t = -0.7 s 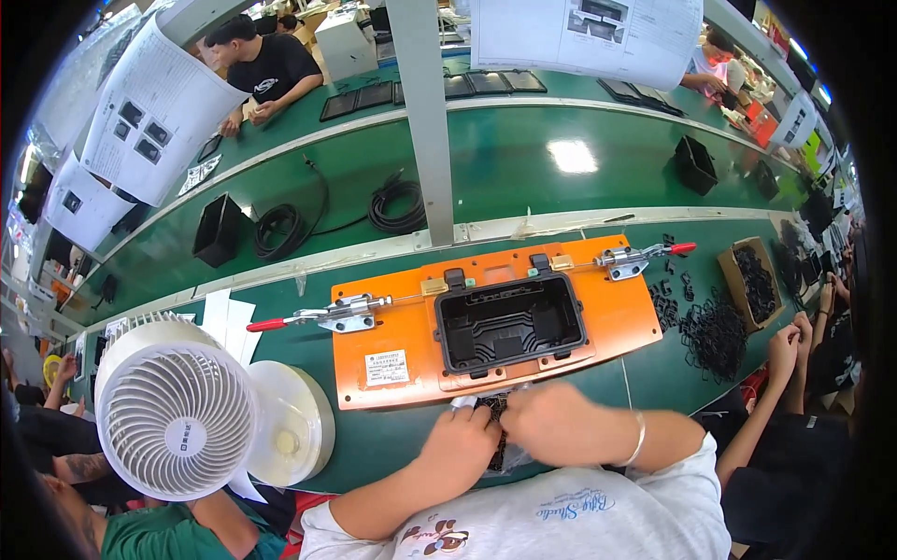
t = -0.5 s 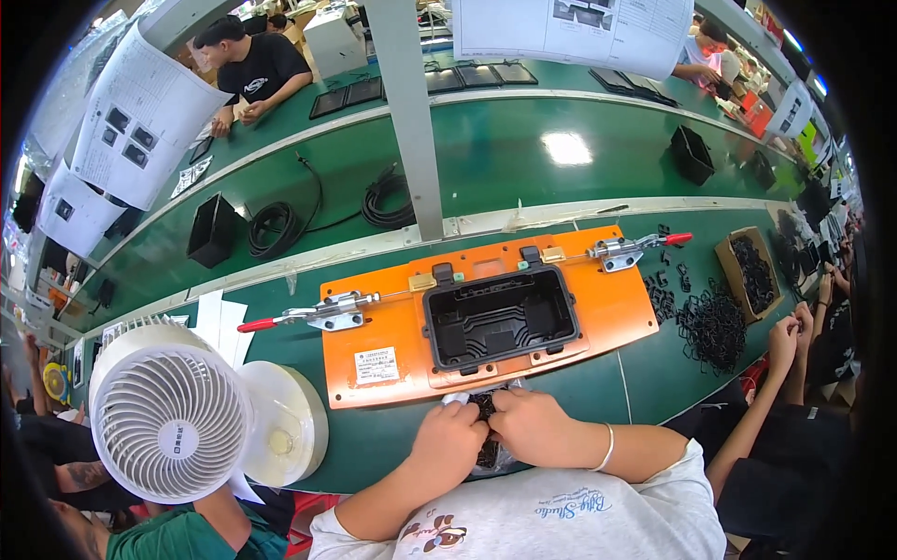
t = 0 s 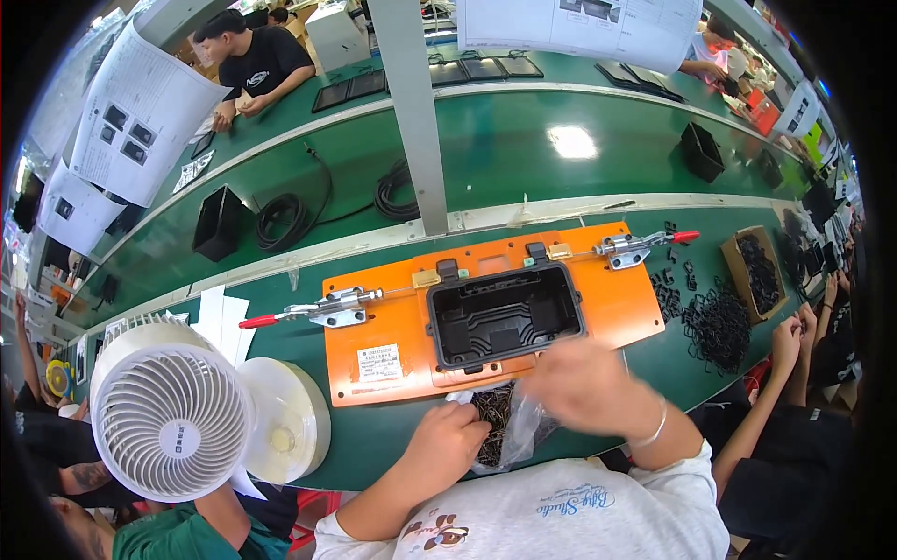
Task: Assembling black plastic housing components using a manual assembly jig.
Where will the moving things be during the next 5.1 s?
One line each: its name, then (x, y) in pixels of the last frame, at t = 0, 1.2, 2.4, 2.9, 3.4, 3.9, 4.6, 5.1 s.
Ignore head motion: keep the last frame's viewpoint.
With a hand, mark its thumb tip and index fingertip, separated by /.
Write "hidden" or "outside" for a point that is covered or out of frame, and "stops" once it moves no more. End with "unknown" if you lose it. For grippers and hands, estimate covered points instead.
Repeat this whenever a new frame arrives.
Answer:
left hand: (481, 438)/(487, 429) (502, 291)/(487, 239) (393, 310)/(383, 296) (492, 335)/(470, 289) (490, 334)/(467, 293) (487, 337)/(467, 298) (503, 325)/(478, 293) (489, 343)/(476, 330)
right hand: (536, 395)/(534, 390) (700, 233)/(693, 238) (682, 150)/(689, 149) (458, 266)/(460, 252) (458, 269)/(457, 253) (456, 270)/(455, 253) (470, 257)/(471, 245) (462, 265)/(463, 244)

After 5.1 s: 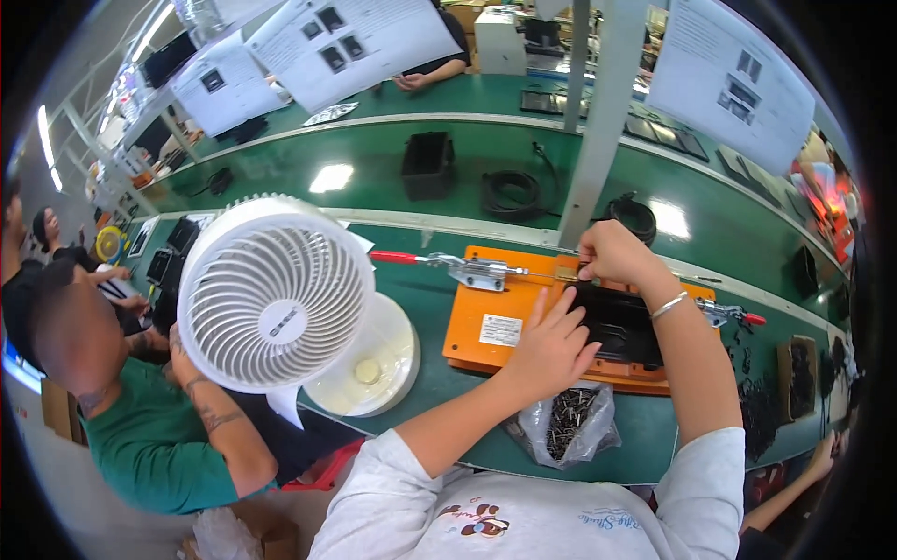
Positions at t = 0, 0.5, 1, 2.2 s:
red-handled toggle clamp lever: (392, 258) (392, 258) (394, 251) (465, 214)
left hand: (592, 348)/(584, 334) (444, 279)/(432, 261) (373, 230)/(377, 233) (480, 195)/(476, 222)
right hand: (584, 279)/(591, 262) (581, 284)/(588, 269) (580, 303)/(584, 265) (584, 279)/(589, 274)

